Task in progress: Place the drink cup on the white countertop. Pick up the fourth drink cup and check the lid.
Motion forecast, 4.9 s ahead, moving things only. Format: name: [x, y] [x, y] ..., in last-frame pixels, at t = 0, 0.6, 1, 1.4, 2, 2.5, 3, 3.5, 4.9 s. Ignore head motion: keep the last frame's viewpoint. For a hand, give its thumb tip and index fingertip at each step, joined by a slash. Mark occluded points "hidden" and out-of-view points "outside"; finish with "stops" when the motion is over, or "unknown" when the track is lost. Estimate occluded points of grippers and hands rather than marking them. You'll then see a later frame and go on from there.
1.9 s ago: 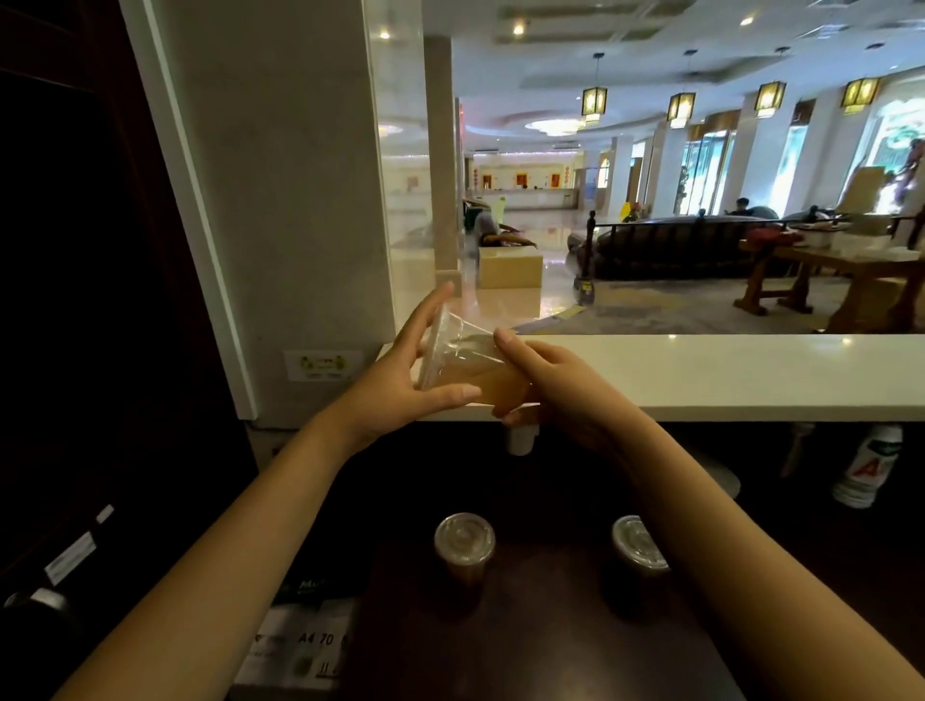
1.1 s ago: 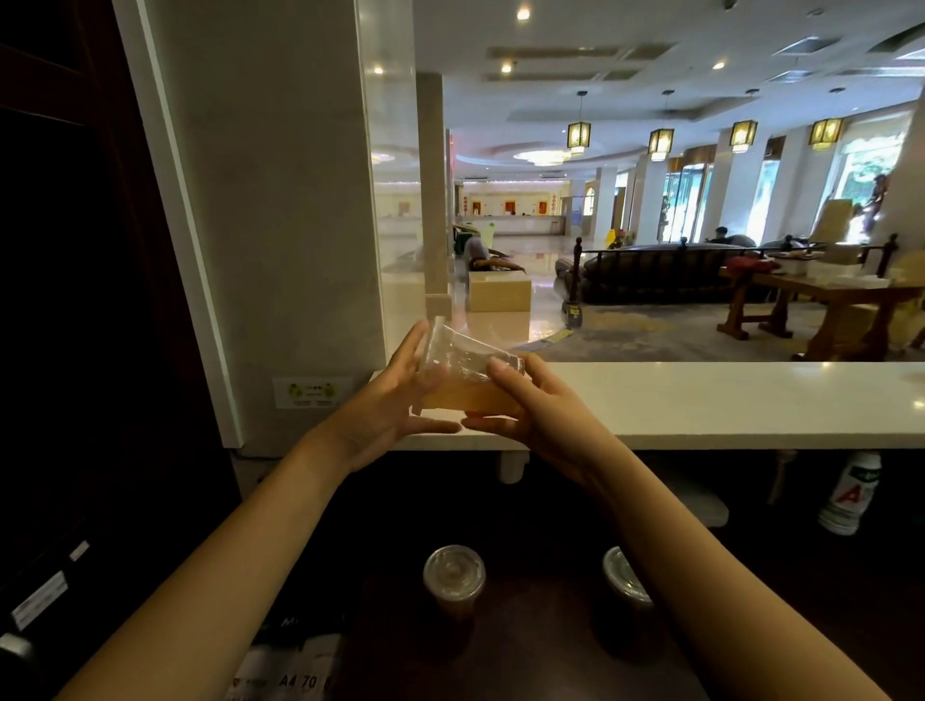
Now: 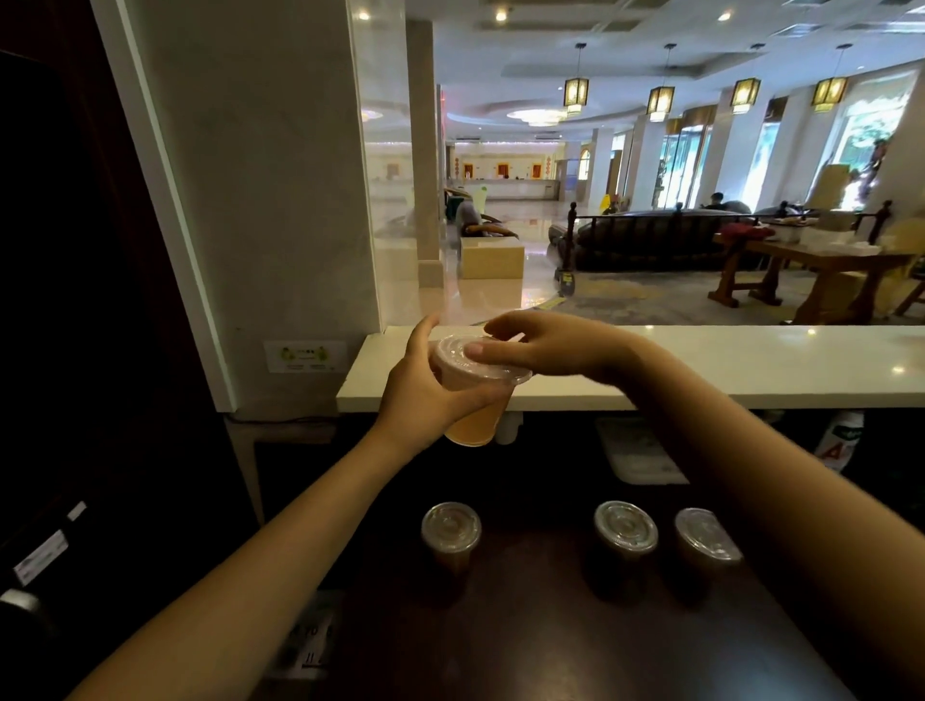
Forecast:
lidded plastic cup of light orange drink: [477, 390] [476, 386] [481, 373] [469, 378] [480, 377] [488, 372] [497, 360] [516, 397] [556, 537]
lidded plastic cup of brown drink: [451, 536] [451, 536] [451, 536] [451, 536] [451, 536] [451, 536] [451, 536] [451, 536] [429, 585]
left hand: [506, 382]/[442, 305] [492, 367]/[449, 330] [476, 367]/[452, 331] [479, 414]/[455, 367] [503, 409]/[459, 367] [504, 374]/[473, 313] [522, 346]/[461, 285] [525, 399]/[477, 334] [414, 581]/[407, 563]
right hand: [463, 343]/[474, 344] [503, 310]/[472, 343] [501, 348]/[478, 373] [455, 337]/[470, 324] [455, 358]/[469, 326] [506, 314]/[501, 332] [511, 318]/[502, 322] [499, 385]/[505, 351] [444, 561]/[431, 551]

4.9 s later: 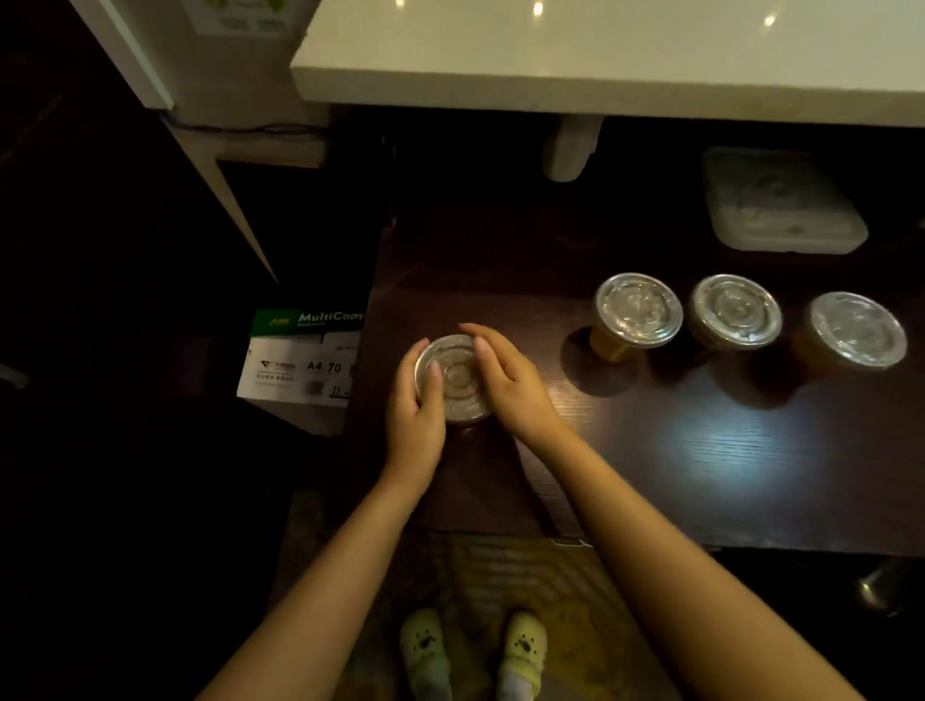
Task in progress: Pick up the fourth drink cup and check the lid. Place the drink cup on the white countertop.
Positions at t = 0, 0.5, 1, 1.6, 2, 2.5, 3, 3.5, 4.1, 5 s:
lidded plastic cup of brown drink: [457, 379] [449, 378] [421, 393] [418, 398] [430, 405] [437, 397] [443, 386] [442, 383] hidden hidden
left hand: [436, 362]/[426, 337] [409, 336]/[442, 329] [384, 346]/[394, 329] [402, 328]/[405, 309] [453, 355]/[429, 324] [442, 345]/[397, 315] [464, 354]/[422, 320] [470, 354]/[433, 319] unknown
right hand: [476, 341]/[459, 325] [484, 358]/[478, 335] [448, 357]/[448, 331] [422, 411]/[464, 370] [415, 445]/[424, 376] [393, 430]/[423, 373] [402, 415]/[422, 367] [416, 432]/[432, 368] outside unknown

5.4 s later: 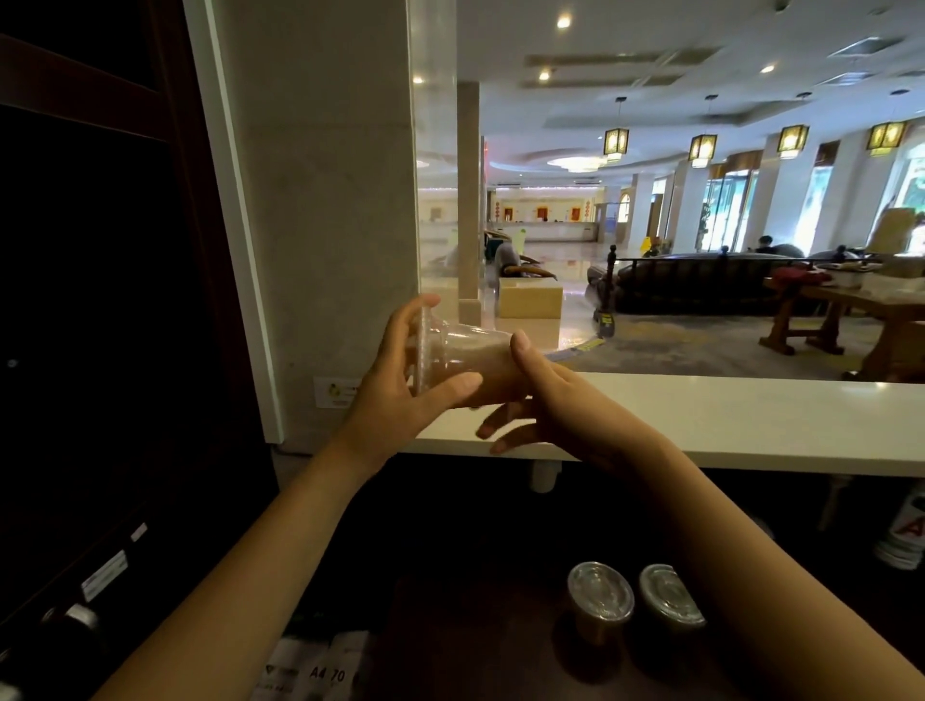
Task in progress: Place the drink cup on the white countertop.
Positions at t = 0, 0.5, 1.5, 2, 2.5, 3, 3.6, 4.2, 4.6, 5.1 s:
lidded plastic cup of light orange drink: [598, 601] [598, 601] [598, 601] [598, 601] [598, 601] [598, 601] [591, 603] [583, 541] [551, 404] [533, 391]
lidded plastic cup of brown drink: [468, 361] [470, 375] [490, 329] [498, 336] [493, 329] [495, 424] [491, 564] [480, 529] [464, 405] [466, 392]
left hand: [474, 373]/[443, 292] [448, 363]/[460, 326] [495, 356]/[490, 339] [506, 352]/[488, 329] [495, 299]/[498, 307] [528, 410]/[515, 371] [520, 582]/[501, 512] [509, 531]/[493, 475] [489, 391]/[482, 367] [487, 383]/[477, 360]
right hand: [504, 338]/[468, 365] [494, 405]/[489, 332] [468, 301]/[482, 307] [478, 279]/[496, 300] [520, 337]/[504, 350] [507, 474]/[488, 453] [604, 650]/[564, 559] [591, 548]/[546, 500] [556, 396]/[518, 373] [526, 392]/[511, 361]

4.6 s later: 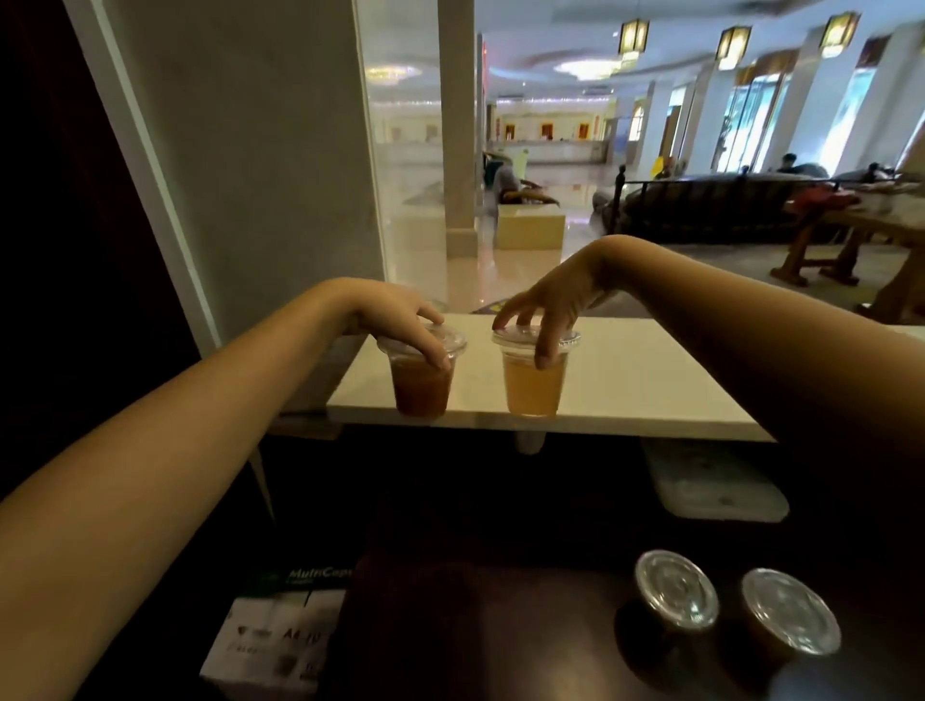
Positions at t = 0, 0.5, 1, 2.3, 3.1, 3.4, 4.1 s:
lidded plastic cup of light orange drink: [535, 370] [515, 346] [522, 349] stops
lidded plastic cup of brown drink: [422, 371] [434, 348] stops
lidded plastic cup of very dark drink: [673, 598] [673, 598] [673, 598] [681, 586] [648, 472] [603, 365] [590, 353]
lidded plastic cup of reddish drink: [785, 619] [785, 619] [785, 619] [767, 605] [762, 463] [709, 362] [667, 355]
left hand: [451, 355]/[446, 320] [457, 338]/[448, 307] [474, 301]/[468, 293] [734, 638]/[646, 544] [710, 477]/[641, 439] [654, 354]/[599, 329] [630, 347]/[590, 335]
right hand: [539, 362]/[493, 328] [506, 349]/[490, 308] [527, 339]/[519, 302] [800, 672]/[760, 555] [801, 452]/[726, 412] [732, 353]/[682, 317] [681, 352]/[644, 314]

